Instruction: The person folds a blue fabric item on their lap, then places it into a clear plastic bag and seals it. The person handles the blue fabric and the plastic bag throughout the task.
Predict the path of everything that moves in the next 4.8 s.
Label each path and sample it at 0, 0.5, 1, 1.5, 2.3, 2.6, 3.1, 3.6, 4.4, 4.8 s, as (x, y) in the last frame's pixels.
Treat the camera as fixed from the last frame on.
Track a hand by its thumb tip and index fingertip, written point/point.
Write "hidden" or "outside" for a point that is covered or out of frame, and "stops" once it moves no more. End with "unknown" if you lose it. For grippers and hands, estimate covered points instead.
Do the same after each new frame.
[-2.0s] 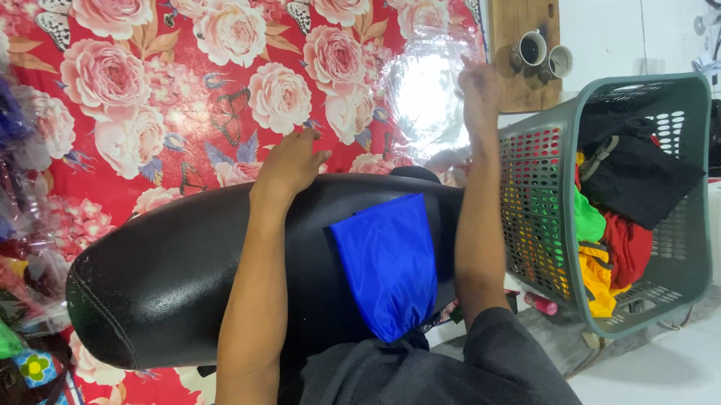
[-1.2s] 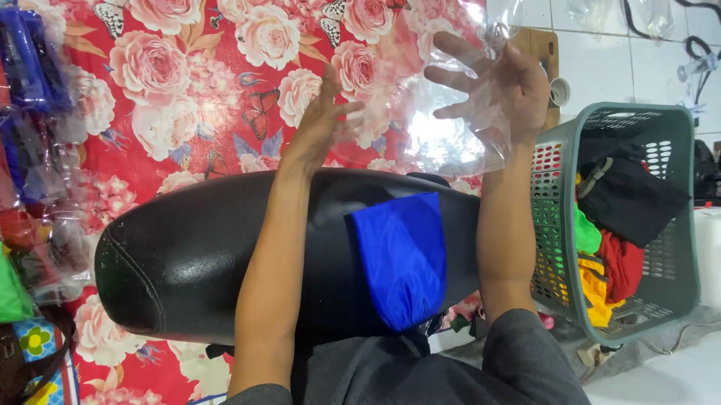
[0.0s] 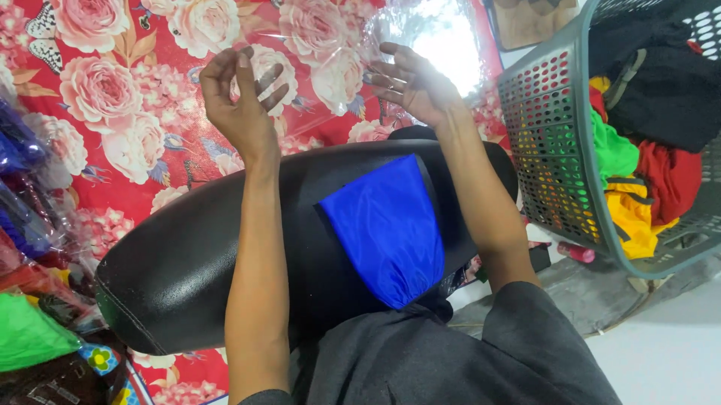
clear plastic bag: (321, 65) (317, 75) (314, 78) (314, 77) (309, 72) (305, 82) (262, 135) (250, 170) (232, 171) (198, 182)
left hand: (242, 62)/(232, 54) (241, 65)/(231, 57) (243, 66)/(230, 57) (241, 66)/(228, 57) (232, 62)/(217, 51) (221, 64)/(216, 45) (135, 154)/(136, 122) (148, 179)/(161, 152) (134, 193)/(138, 157) (137, 225)/(148, 180)
right hand: (400, 56)/(384, 46) (382, 92)/(376, 54) (380, 101)/(374, 63) (398, 112)/(391, 76) (499, 125)/(499, 113) (466, 108)/(463, 88) (328, 104)/(337, 66) (244, 161)/(228, 136) (243, 164)/(218, 140) (235, 161)/(231, 155)

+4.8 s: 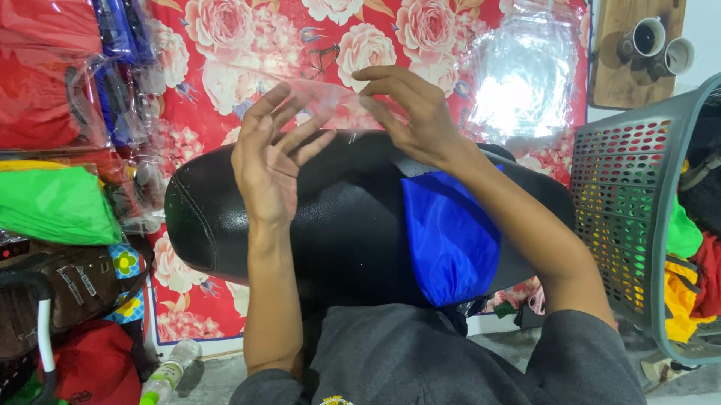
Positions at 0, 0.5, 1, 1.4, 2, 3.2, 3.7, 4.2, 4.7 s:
clear plastic bag: (327, 107) (328, 119) (363, 156) (372, 153) (356, 161) (335, 162) (335, 163) (338, 168) (334, 163)
left hand: (266, 123)/(282, 88) (238, 107)/(225, 74) (326, 138)/(330, 116) (348, 198)/(369, 115) (310, 163)/(322, 139) (225, 103)/(214, 88) (164, 84)/(151, 45) (347, 380)/(337, 381) outside
right hand: (365, 101)/(364, 94) (363, 120)/(354, 116) (369, 189)/(341, 173) (366, 193)/(344, 174) (365, 193)/(344, 172) (367, 199)/(339, 175) (370, 200)/(341, 176) (373, 206)/(344, 181) (362, 219)/(335, 204)

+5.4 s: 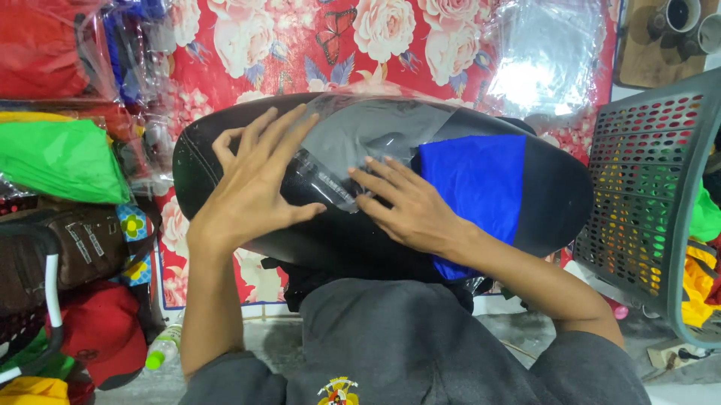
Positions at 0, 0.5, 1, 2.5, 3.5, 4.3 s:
clear plastic bag: (363, 137) (359, 123) (370, 2) (322, 53) (291, 91) (350, 173)
left hand: (317, 210)/(321, 117) (295, 110)/(305, 98) outside outside outside (333, 286)/(356, 292)
right hand: (368, 207)/(363, 194) (418, 110)/(416, 105) (416, 47)/(426, 0) (438, 71)/(426, 28) (386, 118)/(384, 90) (352, 93)/(354, 76)

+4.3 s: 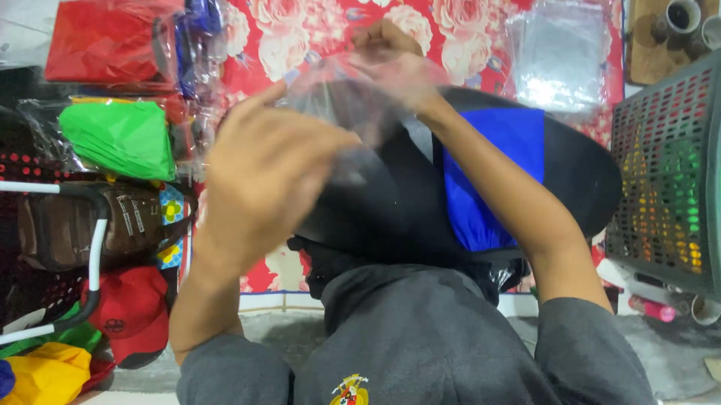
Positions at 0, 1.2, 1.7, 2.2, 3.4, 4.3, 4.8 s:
blue fabric cover: (491, 178) (491, 178) (491, 178) (502, 167) (551, 185) (537, 184) (541, 184)
clear plastic bag: (355, 107) (348, 147) (367, 156) (367, 156) (381, 143) (381, 142) (389, 140)
left hand: (333, 151)/(349, 136) (377, 218)/(375, 203) (449, 240)/(434, 221) (491, 233)/(458, 225) (405, 210)/(407, 159) (405, 200)/(397, 179) (401, 211)/(398, 201)
right hand: (360, 62)/(361, 48) (597, 244)/(613, 236) (538, 228)/(553, 220) (524, 222)/(538, 212) (556, 244)/(554, 228) (546, 224)/(549, 222) (551, 238)/(567, 233)

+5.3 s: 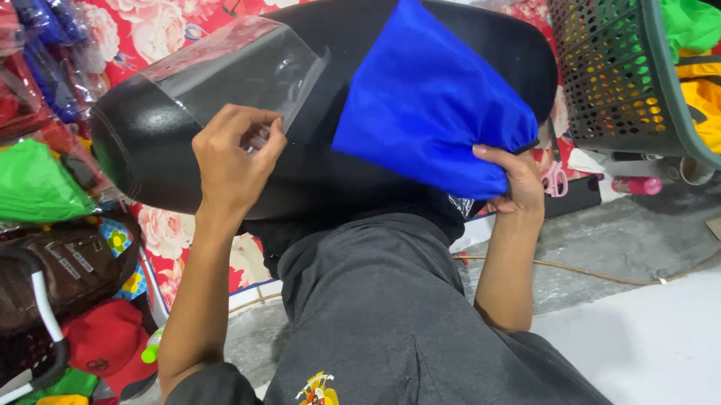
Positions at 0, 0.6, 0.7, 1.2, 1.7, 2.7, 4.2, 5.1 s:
blue fabric cover: (433, 107) (398, 171) (396, 177) (380, 180) (386, 181) (364, 149) (342, 130) (341, 138)
clear plastic bag: (239, 77) (247, 85) (246, 86) (248, 84) (253, 82) (239, 91) (237, 92) (230, 96)
left hand: (275, 122)/(277, 123) (294, 140)/(298, 127) (294, 138)/(302, 127) (285, 124)/(298, 112) (292, 127)/(294, 117) (295, 131)/(295, 127) (246, 156)/(243, 158) (262, 160)/(252, 155)
right hand: (479, 151)/(491, 132) (452, 185)/(457, 151) (448, 186)/(451, 152) (432, 188)/(436, 153) (440, 190)/(442, 154) (413, 172)/(418, 148) (399, 170)/(410, 178) (392, 176)/(391, 172)

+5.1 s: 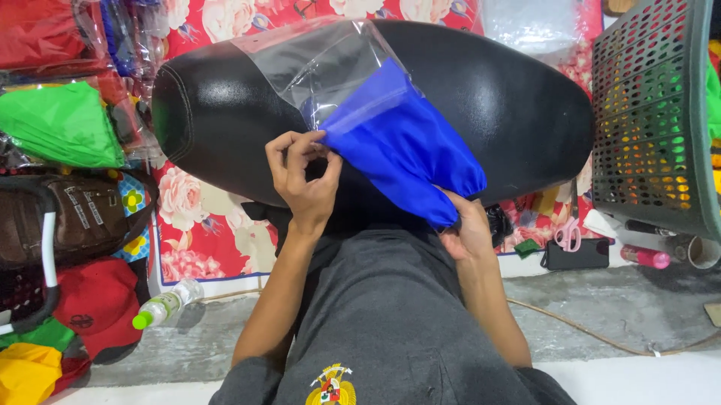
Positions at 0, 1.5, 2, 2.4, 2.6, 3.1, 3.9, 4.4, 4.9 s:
blue fabric cover: (401, 141) (394, 142) (383, 146) (389, 143) (391, 141) (392, 138) (398, 146) (398, 144) (390, 144)
clear plastic bag: (324, 74) (311, 83) (294, 81) (299, 70) (306, 73) (308, 68) (295, 85) stops
left hand: (325, 143)/(323, 136) (324, 160)/(326, 175) (314, 161)/(307, 165) (310, 135)/(309, 132) (310, 124)/(301, 115) (302, 115)/(307, 119) (305, 167)/(316, 163) (306, 168)/(281, 146) (310, 167)/(285, 148)
right hand: (438, 188)/(437, 184) (427, 194)/(429, 185) (418, 199)/(420, 185) (427, 197)/(426, 188) (429, 194)/(427, 187) (435, 193)/(432, 190) (438, 189)/(441, 176) (446, 198)/(446, 185) (437, 197)/(435, 190)

